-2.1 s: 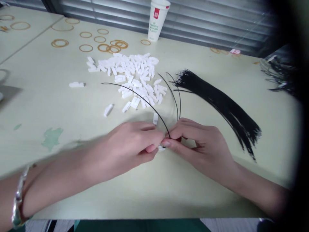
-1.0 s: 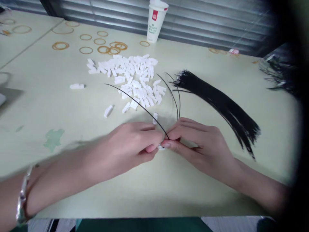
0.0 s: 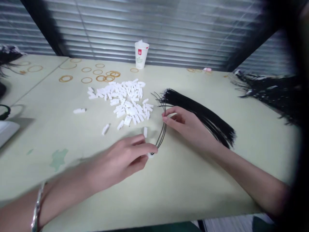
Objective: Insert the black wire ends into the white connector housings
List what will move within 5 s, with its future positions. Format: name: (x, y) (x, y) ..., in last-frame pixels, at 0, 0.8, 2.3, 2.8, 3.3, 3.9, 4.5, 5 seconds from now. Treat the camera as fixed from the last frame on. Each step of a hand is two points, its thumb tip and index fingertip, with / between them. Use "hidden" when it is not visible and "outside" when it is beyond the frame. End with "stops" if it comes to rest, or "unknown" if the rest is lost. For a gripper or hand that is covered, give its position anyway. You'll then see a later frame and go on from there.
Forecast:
white connector housing with black wires: (151, 155) (148, 149) (148, 147) (148, 148) (149, 148) (148, 149) stops
single black wire: (163, 124) (159, 115) hidden hidden hidden hidden hidden hidden
pair of black wires: hidden (204, 96) hidden hidden (227, 120) (225, 151) (204, 154) (201, 148)
left hand: (144, 155)/(155, 156) (142, 150)/(154, 136) (145, 147)/(146, 150) (143, 148)/(147, 150) (144, 147)/(148, 149) (144, 149)/(148, 152) (145, 148)/(146, 153) (147, 151)/(150, 154)
right hand: (166, 116)/(165, 117) (204, 100)/(197, 96) unknown

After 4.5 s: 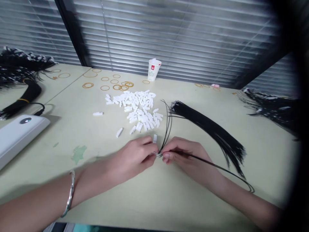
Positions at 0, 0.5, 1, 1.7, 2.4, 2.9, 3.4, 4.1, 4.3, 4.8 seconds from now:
pair of black wires: (212, 164) (210, 159) (205, 162) (204, 169) (201, 173) (200, 169) (198, 170) (197, 171) (197, 172) (196, 164)

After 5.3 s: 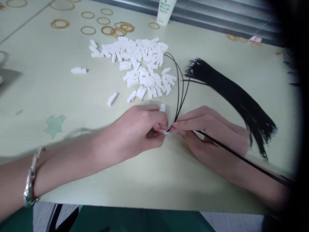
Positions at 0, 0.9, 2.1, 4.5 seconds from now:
pair of black wires: (232, 152) (233, 158) (236, 145) (220, 173)
right hand: (181, 126)/(172, 132) (178, 128)/(166, 139) (179, 132)/(175, 134) outside

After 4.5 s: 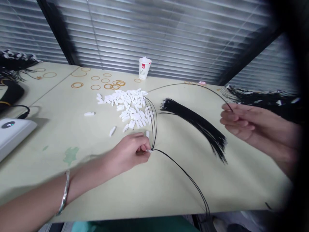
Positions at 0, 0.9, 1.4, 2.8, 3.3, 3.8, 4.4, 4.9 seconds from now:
pair of black wires: (189, 177) (175, 174) (170, 173) (174, 170) (170, 171) (169, 172) (162, 181) (174, 180)
single black wire: (193, 84) (139, 112) (139, 113) (177, 142) (177, 143) (178, 149) (181, 160) (191, 150)
right hand: (229, 112)/(223, 114) (155, 148)/(156, 149) (155, 151)/(155, 149) (164, 151)/(166, 146) (158, 151)/(158, 150) (158, 150)/(156, 148) (158, 155)/(154, 154) (148, 153)/(151, 140)

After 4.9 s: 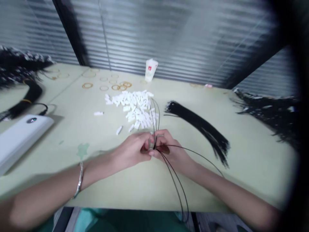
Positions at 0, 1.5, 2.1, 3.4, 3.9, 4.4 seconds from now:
white connector housing with black wires: (152, 148) (151, 156) (143, 154) (145, 157) stops
pair of black wires: (176, 179) (90, 163) (87, 170) (92, 183) (95, 183) (98, 180)
pair of black wires: hidden hidden (219, 57) (173, 130) (166, 129) (166, 131)
left hand: (149, 154)/(152, 149) (154, 158)/(145, 153) (141, 154)/(138, 157) (142, 158)/(147, 159) (143, 160)/(144, 159) (145, 160)/(148, 159)
right hand: (151, 152)/(155, 140) (175, 110)/(171, 106) (236, 44)/(234, 32) (149, 147)/(149, 153) (148, 154)/(150, 155) (148, 154)/(150, 156)

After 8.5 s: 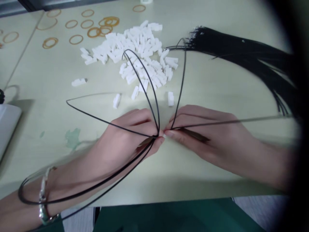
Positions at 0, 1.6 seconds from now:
right hand: (172, 136)/(172, 140) (256, 46)/(242, 39)

